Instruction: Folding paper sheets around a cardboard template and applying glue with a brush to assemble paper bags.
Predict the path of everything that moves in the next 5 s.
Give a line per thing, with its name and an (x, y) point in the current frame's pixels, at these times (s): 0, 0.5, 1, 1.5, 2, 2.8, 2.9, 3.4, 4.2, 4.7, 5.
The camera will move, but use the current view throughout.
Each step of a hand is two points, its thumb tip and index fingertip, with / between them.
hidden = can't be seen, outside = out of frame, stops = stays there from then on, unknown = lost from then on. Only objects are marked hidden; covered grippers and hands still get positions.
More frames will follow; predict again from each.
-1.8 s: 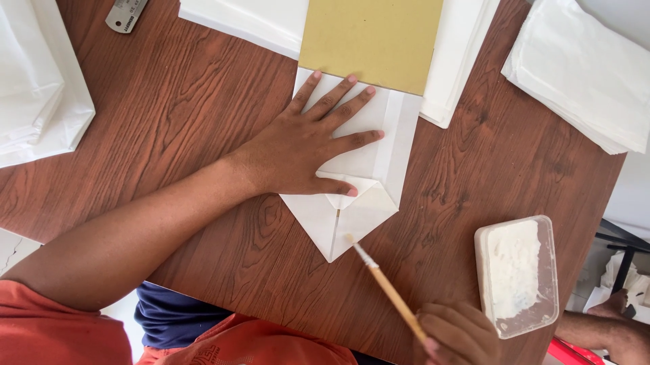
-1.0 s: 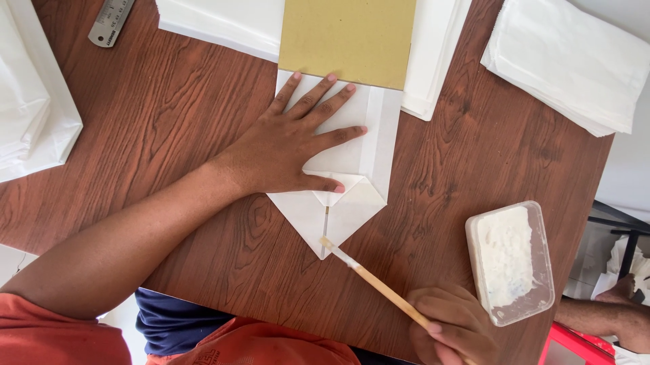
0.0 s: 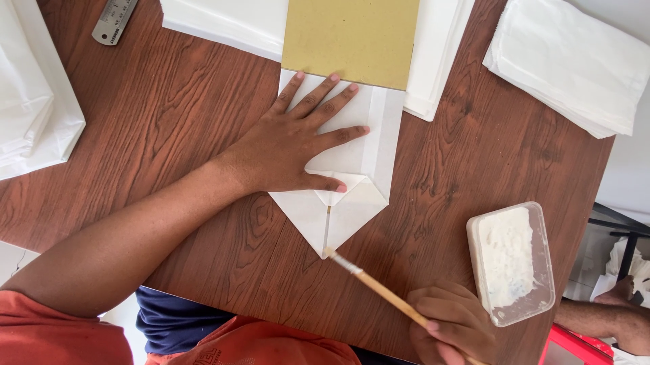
wooden glue brush: (406, 308) (406, 311) (397, 322) (401, 317) (467, 299) (400, 306) (403, 321) (426, 322) (559, 249) (528, 246) (535, 247)
left hand: (345, 190)/(367, 128) (345, 190)/(368, 127) (346, 191)/(369, 128) (348, 190)/(370, 127) (347, 191)/(370, 128) (346, 189)/(370, 127) (346, 188)/(370, 126) (345, 190)/(370, 127) (326, 186)/(359, 126) (345, 172)/(362, 127) (349, 179)/(366, 124)
right hand: (438, 334)/(429, 322) (440, 341)/(433, 332) (426, 349)/(414, 334) (438, 352)/(415, 327) (454, 296)/(437, 287) (417, 347)/(410, 318) (436, 364)/(420, 332) (429, 328)/(413, 310) (581, 233)/(594, 247) (556, 225)/(544, 250) outside/(637, 268)

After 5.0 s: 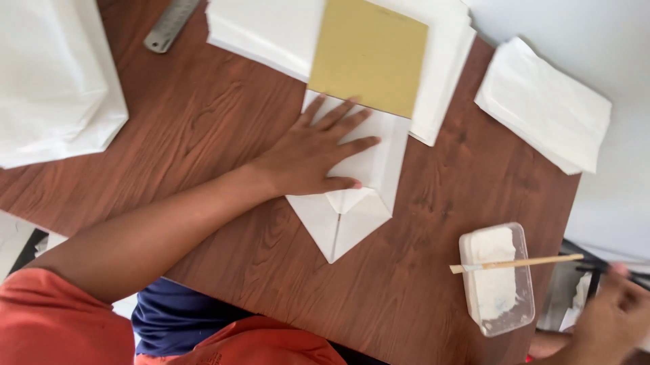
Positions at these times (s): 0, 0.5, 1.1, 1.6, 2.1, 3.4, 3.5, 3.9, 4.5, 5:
white paper bag: (347, 168) (350, 167) (353, 166) (357, 166) (364, 158) (351, 160) stops
left hand: (361, 186)/(378, 139) (351, 207)/(376, 139) (351, 207)/(381, 143) (322, 225)/(322, 222) (323, 219)/(322, 221) (314, 226)/(315, 219) (316, 227)/(318, 220) (318, 219)/(318, 217) (321, 209)/(321, 208) (324, 206)/(322, 206)
right hand: (618, 265)/(602, 287) (324, 266)/(340, 268) (347, 251)/(349, 264) (354, 238)/(356, 238) (384, 227)/(379, 230) (358, 227)/(360, 230) (356, 227)/(360, 230) (354, 223)/(356, 225) (353, 218)/(357, 222) (352, 212)/(354, 216)

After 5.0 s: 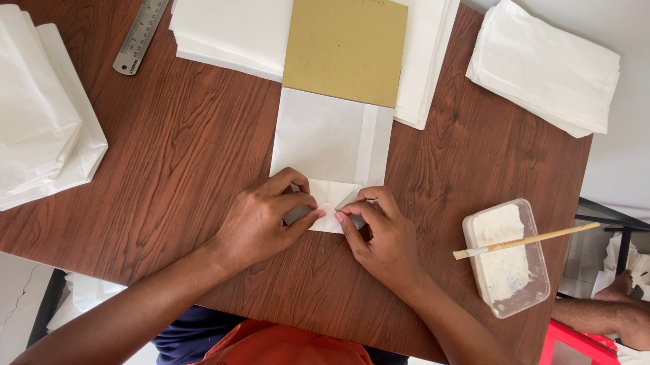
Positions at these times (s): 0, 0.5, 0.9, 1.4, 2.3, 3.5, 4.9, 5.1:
left hand: (313, 211)/(311, 211) (315, 208)/(315, 210) (315, 207)/(313, 209) (314, 205)/(308, 201) (326, 196)/(314, 184) (325, 195)/(312, 184) (311, 193)/(312, 180) (311, 193)/(313, 181)
right hand: (343, 212)/(346, 216) (343, 211)/(346, 215) (341, 211)/(346, 216) (341, 212)/(347, 216) (341, 212)/(353, 191) (337, 231)/(348, 185) (311, 211)/(348, 169) (310, 214)/(343, 170)

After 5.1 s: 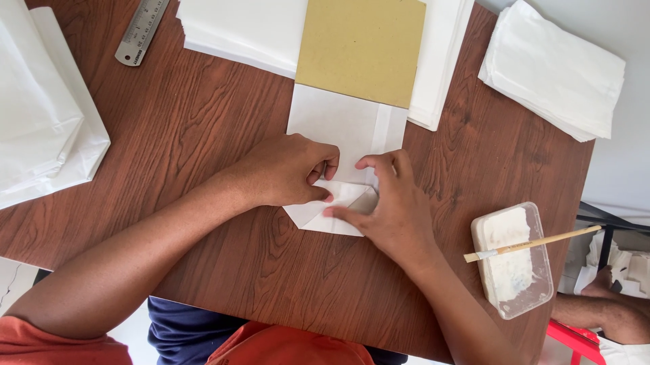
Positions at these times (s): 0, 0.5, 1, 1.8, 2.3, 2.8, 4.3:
white paper bag: (343, 158) (343, 159) (344, 159) (342, 155) (342, 156) (338, 159) (332, 179)
yellow cardboard template: (360, 51) (360, 51) (360, 51) (360, 51) (360, 51) (360, 51) outside
left hand: (324, 195)/(326, 182) (324, 195)/(326, 181) (324, 197)/(326, 181) (331, 209)/(338, 185) (322, 243)/(326, 228) (328, 228)/(330, 227) outside
right hand: (323, 216)/(358, 171) (320, 223)/(359, 171) (343, 211)/(363, 178) (358, 211)/(362, 195) (354, 245)/(360, 245) (389, 209)/(406, 195) (393, 275)/(387, 275)

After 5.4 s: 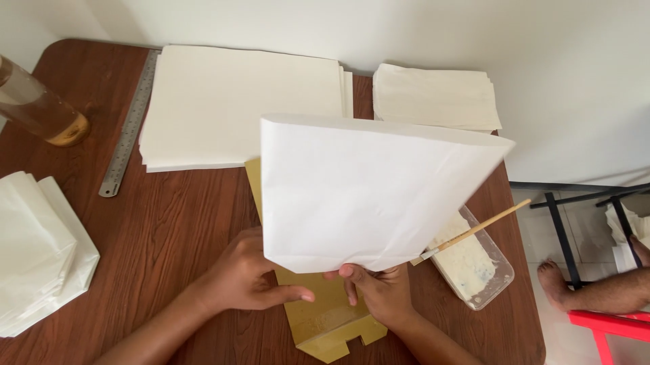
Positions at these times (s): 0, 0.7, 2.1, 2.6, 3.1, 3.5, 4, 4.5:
white paper bag: (366, 193) (5, 240) outside stops
yellow cardboard template: (317, 299) (317, 299) (326, 217) (326, 218) (325, 219) (327, 218) (327, 216) (353, 180)
white paper sheet: hidden hidden (249, 107) (245, 108) (242, 107) (244, 107) (176, 72) (229, 177)
left hand: (312, 294)/(317, 265) (9, 311)/(35, 355) (182, 133)/(142, 133) (136, 130)/(135, 131) (168, 135)/(131, 123) (147, 132)/(141, 149) (93, 104)/(87, 112) (323, 302)/(329, 303)
right hand: (344, 268)/(340, 275) (380, 222)/(349, 242) (320, 271)/(325, 240) (321, 272)/(326, 241) (321, 274)/(326, 242) (323, 274)/(327, 242) (323, 279)/(326, 241) (350, 252)/(366, 215)

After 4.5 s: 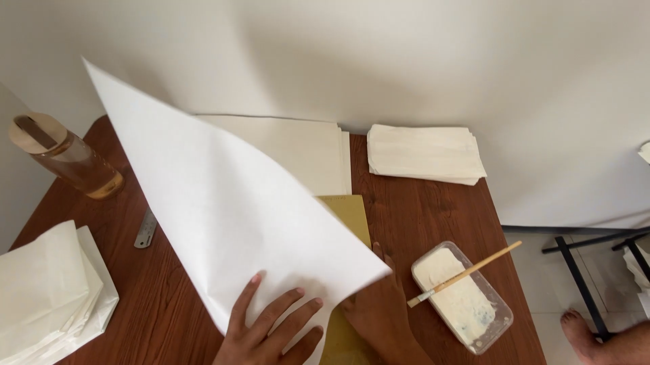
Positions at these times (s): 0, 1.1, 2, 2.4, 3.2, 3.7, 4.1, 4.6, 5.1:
yellow cardboard template: (347, 221) (453, 217) (313, 244) (308, 241) stops
white paper sheet: (239, 218) (235, 301) (264, 313) (260, 315) stops
left hand: (317, 331)/(322, 330) outside/(271, 324) (256, 318)/(251, 288) (256, 300)/(247, 267) (246, 312)/(236, 274) stops
right hand: (348, 291)/(362, 254) (462, 235)/(511, 217) (337, 260)/(354, 229) outside/(306, 302) (316, 346)/(321, 315) (319, 344)/(312, 313) stops

